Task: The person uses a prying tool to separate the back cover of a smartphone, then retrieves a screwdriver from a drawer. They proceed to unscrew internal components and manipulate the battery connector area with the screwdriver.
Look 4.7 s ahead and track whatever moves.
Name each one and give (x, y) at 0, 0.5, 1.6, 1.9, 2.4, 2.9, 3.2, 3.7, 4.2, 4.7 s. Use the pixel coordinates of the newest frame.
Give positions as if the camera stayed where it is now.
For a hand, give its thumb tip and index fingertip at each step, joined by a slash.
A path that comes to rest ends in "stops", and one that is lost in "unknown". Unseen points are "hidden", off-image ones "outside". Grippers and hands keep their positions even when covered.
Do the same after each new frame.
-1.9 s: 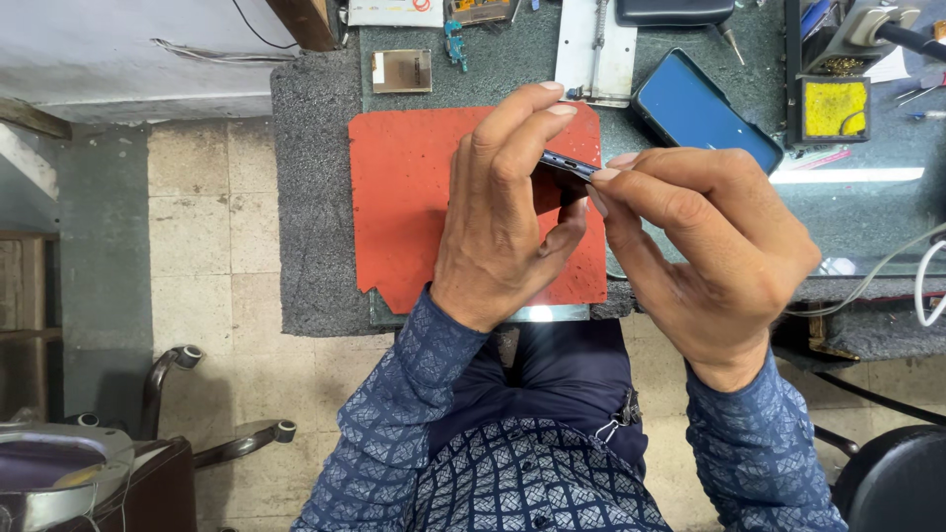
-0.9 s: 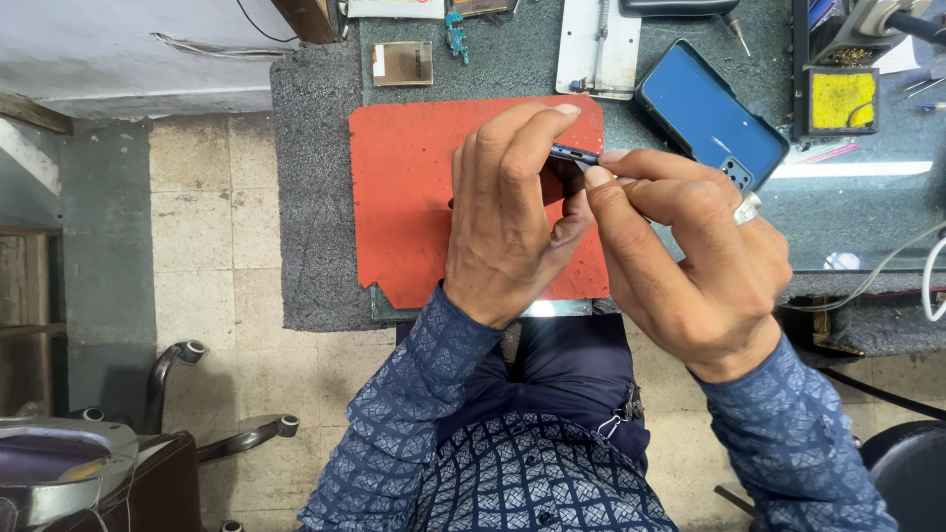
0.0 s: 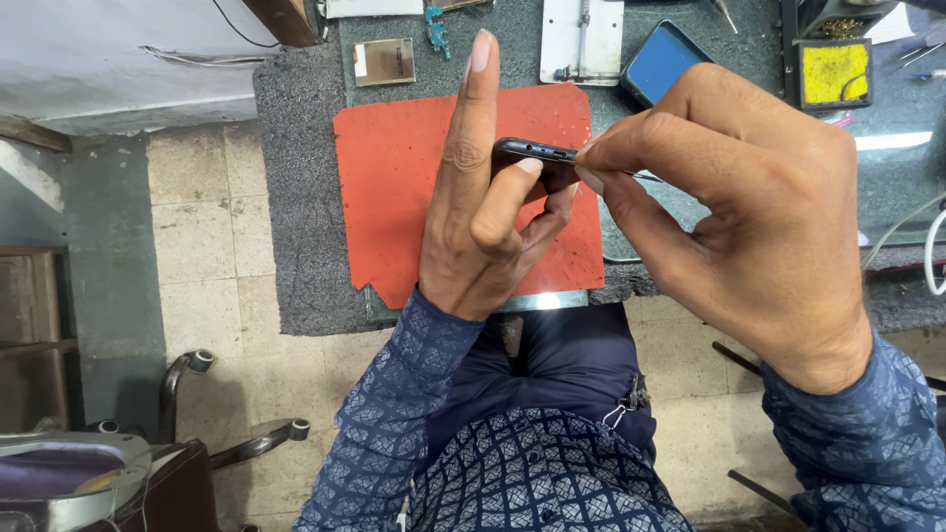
dark smartphone: (538, 154) (533, 158) (539, 174) (544, 177) (535, 167) (540, 175) (545, 180) (529, 174) (490, 152) (485, 168)
thin metal prying blade: (645, 176) (642, 181) (627, 188) (563, 193) (595, 189) (628, 184) (619, 182) (604, 179) (589, 176) hidden
left hand: (569, 166)/(523, 163) (557, 165)/(522, 170) (560, 182)/(513, 164) (556, 184)/(518, 166) (542, 178)/(520, 165) (541, 178)/(530, 167) (541, 185)/(534, 167) (529, 185)/(516, 176) (533, 171)/(509, 164) (545, 243)/(493, 197)
right hand: (607, 172)/(597, 151) (606, 182)/(596, 161) (603, 197)/(585, 172) (604, 199)/(589, 178) (590, 180)/(591, 163) (614, 197)/(593, 172) (617, 212)/(591, 191) (583, 194)/(578, 181) (595, 183)/(589, 165) (578, 204)/(560, 195)

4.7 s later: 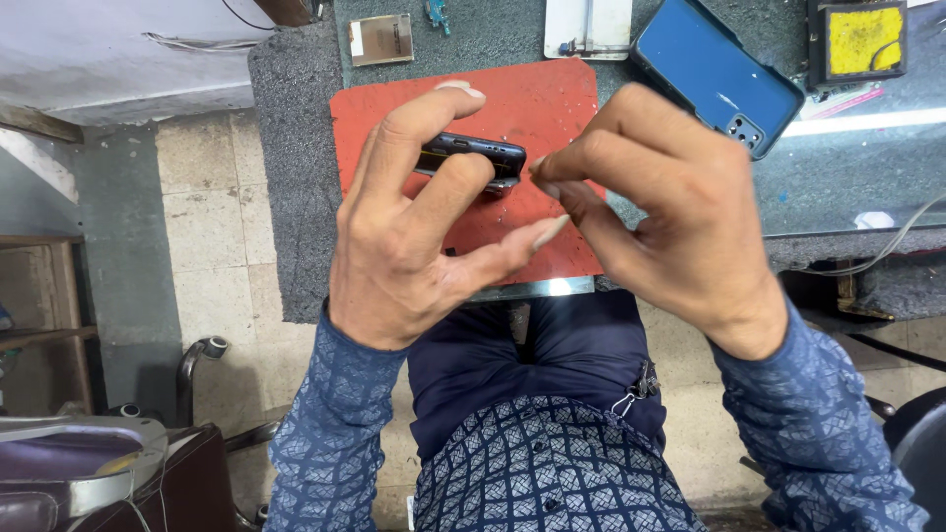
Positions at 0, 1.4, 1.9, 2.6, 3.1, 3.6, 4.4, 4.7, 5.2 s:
dark smartphone: (476, 151) (466, 155) (463, 159) (457, 166) (455, 172) (448, 188) (452, 196) (452, 195) (439, 171)
grey phone back cover: (500, 183) (498, 203) (492, 206) (486, 213) (485, 216) (450, 241) (453, 253) (459, 248) (460, 208)
left hand: (542, 230)/(485, 181) (492, 183)/(465, 203) (476, 180)/(463, 205) (474, 186)/(462, 201) (480, 197)/(463, 208) (485, 226)/(450, 230) (480, 240)/(448, 243) (496, 244)/(450, 233) (486, 218)/(453, 189)
right hand: (577, 188)/(557, 178) (545, 211)/(530, 191) (550, 206)/(529, 189) (553, 207)/(535, 191) (539, 211)/(525, 192) (536, 214)/(527, 196) (526, 209)/(524, 192) (529, 209)/(528, 189) (542, 185)/(532, 143)

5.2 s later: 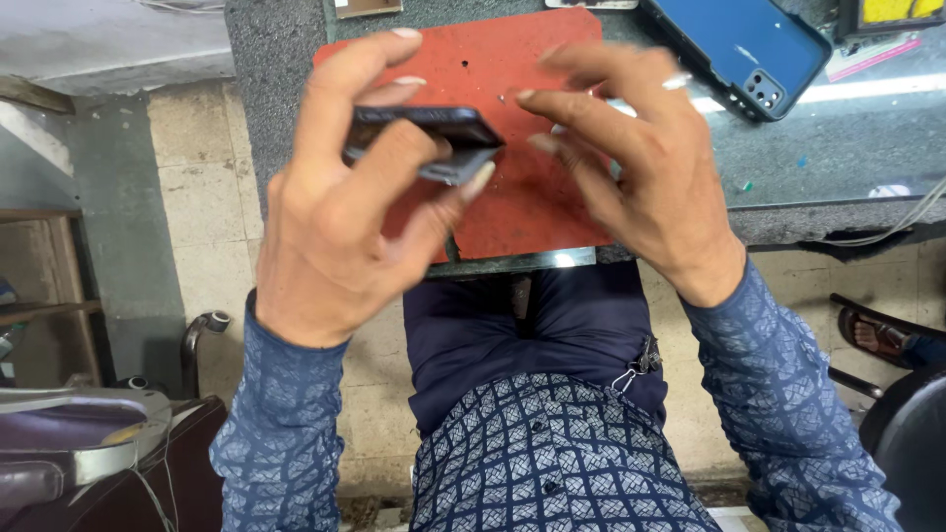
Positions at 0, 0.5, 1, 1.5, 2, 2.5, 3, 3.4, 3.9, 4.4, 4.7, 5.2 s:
dark smartphone: (424, 124) (448, 131) (462, 134) (469, 135) (467, 131) (465, 133) (475, 134) (476, 133) (481, 139) (484, 143) stops
grey phone back cover: (448, 167) (452, 149) (472, 151) (478, 152) (480, 151) (477, 152) (483, 156) (485, 156) (486, 167) (490, 183) (489, 193) (493, 204)
thin metal prying blade: (528, 147) (551, 132) (574, 115) stops
left hand: (477, 179)/(439, 145) (419, 166)/(389, 167) (482, 196)/(431, 175) (480, 185)/(442, 182) (468, 195)/(443, 156) (470, 191)/(443, 157) (473, 190)/(449, 161) (475, 193)/(452, 161) (483, 198)/(453, 171) (485, 213)/(457, 169) (490, 229)/(457, 173) (509, 237)/(458, 155)
right hand: (540, 144)/(528, 94) (523, 160)/(508, 78) (521, 158)/(511, 73) (520, 157)/(505, 71) (547, 144)/(550, 118) (538, 147)/(546, 126) (543, 145)/(557, 131) (534, 145)/(555, 127) (556, 149)/(563, 151) (560, 180)/(573, 196) (551, 195)/(568, 209) (555, 208)/(565, 231)

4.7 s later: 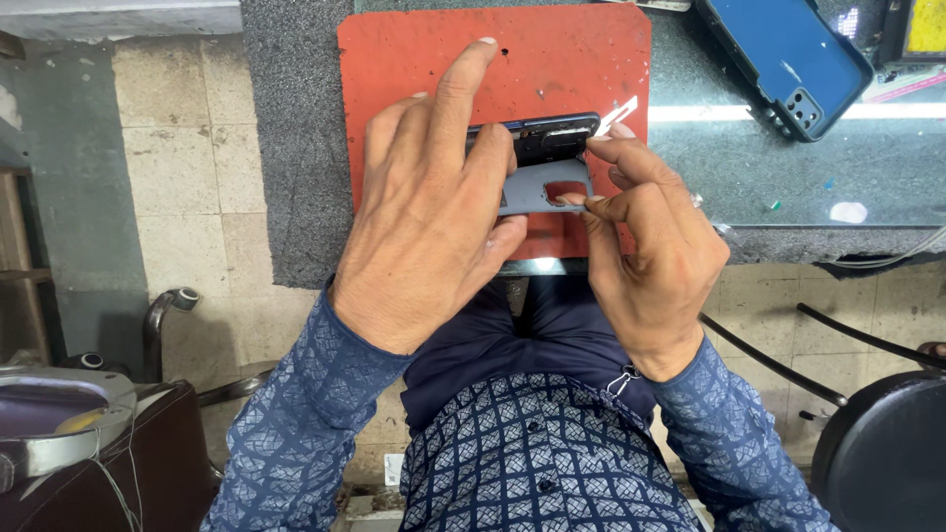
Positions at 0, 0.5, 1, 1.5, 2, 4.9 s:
dark smartphone: (525, 139) (529, 142) (532, 132) (491, 140) (493, 119) (468, 124)
grey phone back cover: (525, 189) (527, 201) (524, 207) (496, 228) (504, 276) outside
left hand: (521, 227)/(498, 165) (538, 237)/(499, 147) (537, 252)/(502, 127) (487, 140)/(479, 53) (501, 112)/(467, 79) outside
right hand: (586, 197)/(606, 213) (588, 211)/(598, 235) (586, 222)/(580, 216) (584, 229)/(568, 203) (555, 273)/(541, 247) outside

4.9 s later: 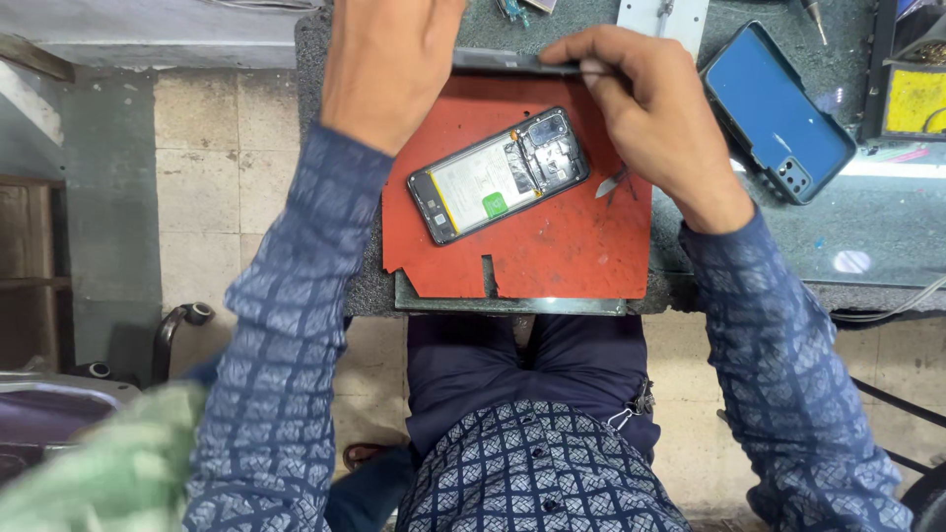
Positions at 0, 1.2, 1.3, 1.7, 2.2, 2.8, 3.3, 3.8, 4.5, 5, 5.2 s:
grey phone back cover: (503, 62) (555, 21) (539, 41) (484, 54) (485, 37) (489, 52) stops
red work mat: (525, 225) (525, 225) (525, 225) (525, 225) (525, 225) (525, 217) (524, 285) stops
left hand: outside/(434, 7) (527, 95)/outside (505, 90)/outside (478, 97)/(446, 9) (465, 65)/outside (400, 97)/(404, 65) (486, 224)/(444, 141) (513, 243)/(486, 148) (546, 378)/(548, 339) (558, 349)/(570, 315) (537, 403)/(553, 362)
right hand: (592, 73)/(554, 55) (661, 30)/(653, 11) (641, 38)/(626, 17) (542, 92)/(531, 43) (548, 70)/(543, 28) (603, 134)/(584, 94) (684, 154)/(677, 144) (774, 141)/(776, 127) (592, 362)/(604, 347) (593, 355)/(593, 339) (580, 406)/(578, 383)

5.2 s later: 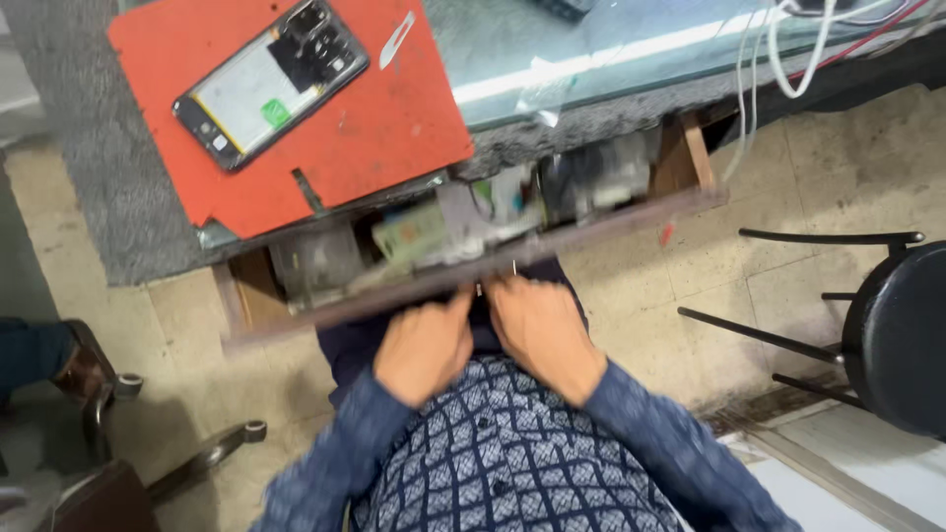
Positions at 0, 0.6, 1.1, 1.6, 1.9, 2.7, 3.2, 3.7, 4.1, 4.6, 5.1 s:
wooden drawer: (473, 244) (480, 264) stops
crumpled clear plastic bag: (599, 174) (599, 174) (599, 174) (537, 202) (472, 221) (461, 239) (484, 248) (446, 251) (452, 237) hidden hidden
left hand: (462, 319)/(465, 271) (421, 349)/(450, 308) (545, 245)/(569, 171) (494, 249)/(505, 194) (425, 283)/(427, 201) (403, 263)/(387, 216) (423, 252)/(439, 198) (400, 256)/(401, 217) (426, 284)/(426, 226) (439, 257)/(429, 228) (458, 262)/(445, 220)
right hand: (499, 300)/(490, 278) (520, 326)/(518, 310) (687, 178)/(674, 154) (686, 184)/(671, 161) (690, 177)/(669, 153) (644, 169)/(627, 141) (439, 152)/(451, 136) (384, 203)/(371, 184) (443, 250)/(441, 198) (579, 171)/(579, 164) (541, 276)/(478, 268)

